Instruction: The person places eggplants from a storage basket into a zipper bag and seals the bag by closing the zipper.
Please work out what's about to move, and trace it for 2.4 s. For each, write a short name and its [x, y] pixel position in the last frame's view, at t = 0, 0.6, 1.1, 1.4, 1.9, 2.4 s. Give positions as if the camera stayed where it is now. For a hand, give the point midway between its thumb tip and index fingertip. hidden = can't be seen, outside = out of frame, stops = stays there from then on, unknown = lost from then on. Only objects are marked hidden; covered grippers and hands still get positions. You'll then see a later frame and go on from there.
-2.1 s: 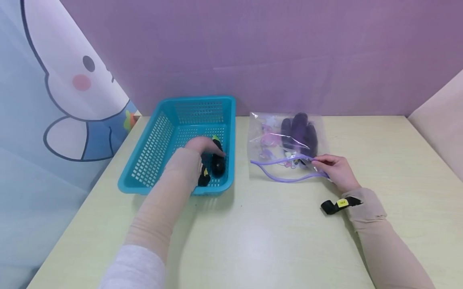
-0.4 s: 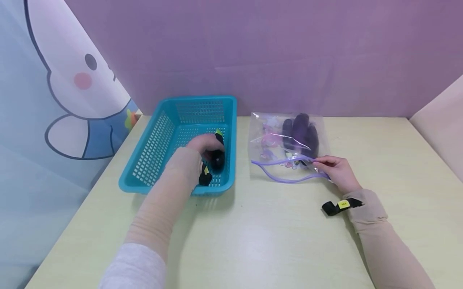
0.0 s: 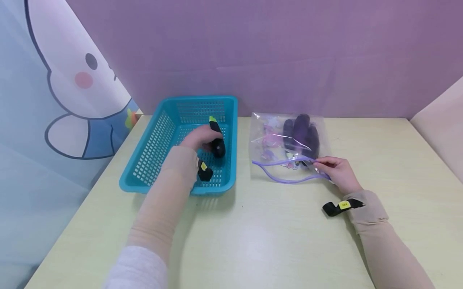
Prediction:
small dark eggplant with green stem: [217, 139] [216, 125] [216, 117] [216, 116] [224, 114] [233, 111]
left hand: [218, 136] [214, 122] [213, 113] [214, 111] [222, 109] [230, 106]

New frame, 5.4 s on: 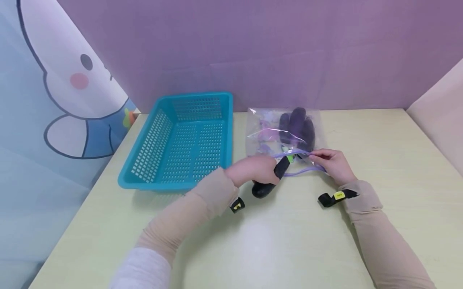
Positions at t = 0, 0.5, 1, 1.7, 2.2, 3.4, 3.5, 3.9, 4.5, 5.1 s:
small dark eggplant with green stem: [273, 177] [283, 176] [287, 171] [289, 166] [287, 163] [284, 154] [283, 153] [280, 150] [278, 146] [277, 141]
left hand: [272, 181] [284, 180] [288, 170] [289, 165] [287, 161] [285, 154] [285, 153] [280, 145] [270, 139] [269, 133]

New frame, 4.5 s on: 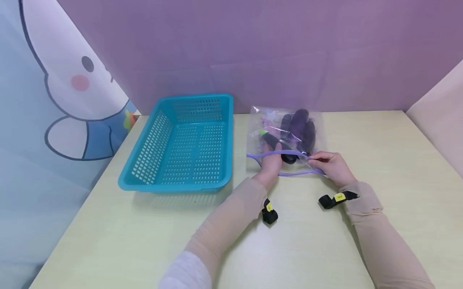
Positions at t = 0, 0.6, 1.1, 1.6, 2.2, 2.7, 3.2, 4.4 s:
small dark eggplant with green stem: [279, 148] [278, 143] [278, 142] [278, 137] [278, 134] [279, 132] [280, 131] [276, 135]
left hand: [271, 141] [270, 135] [274, 135] [273, 130] [273, 131] [276, 126] [283, 124] [278, 142]

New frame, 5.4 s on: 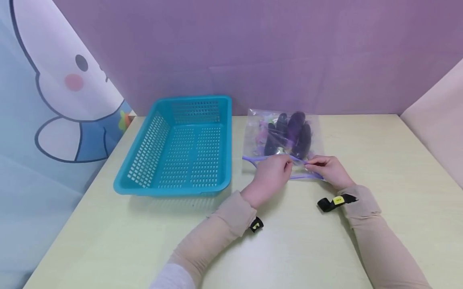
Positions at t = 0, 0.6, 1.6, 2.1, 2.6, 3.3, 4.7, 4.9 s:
left hand: [290, 166] [279, 156] [271, 165] [271, 171] [271, 171] [277, 164] [324, 168] [324, 169]
right hand: [303, 166] [303, 166] [311, 166] [324, 175] [324, 175] [329, 170] stops

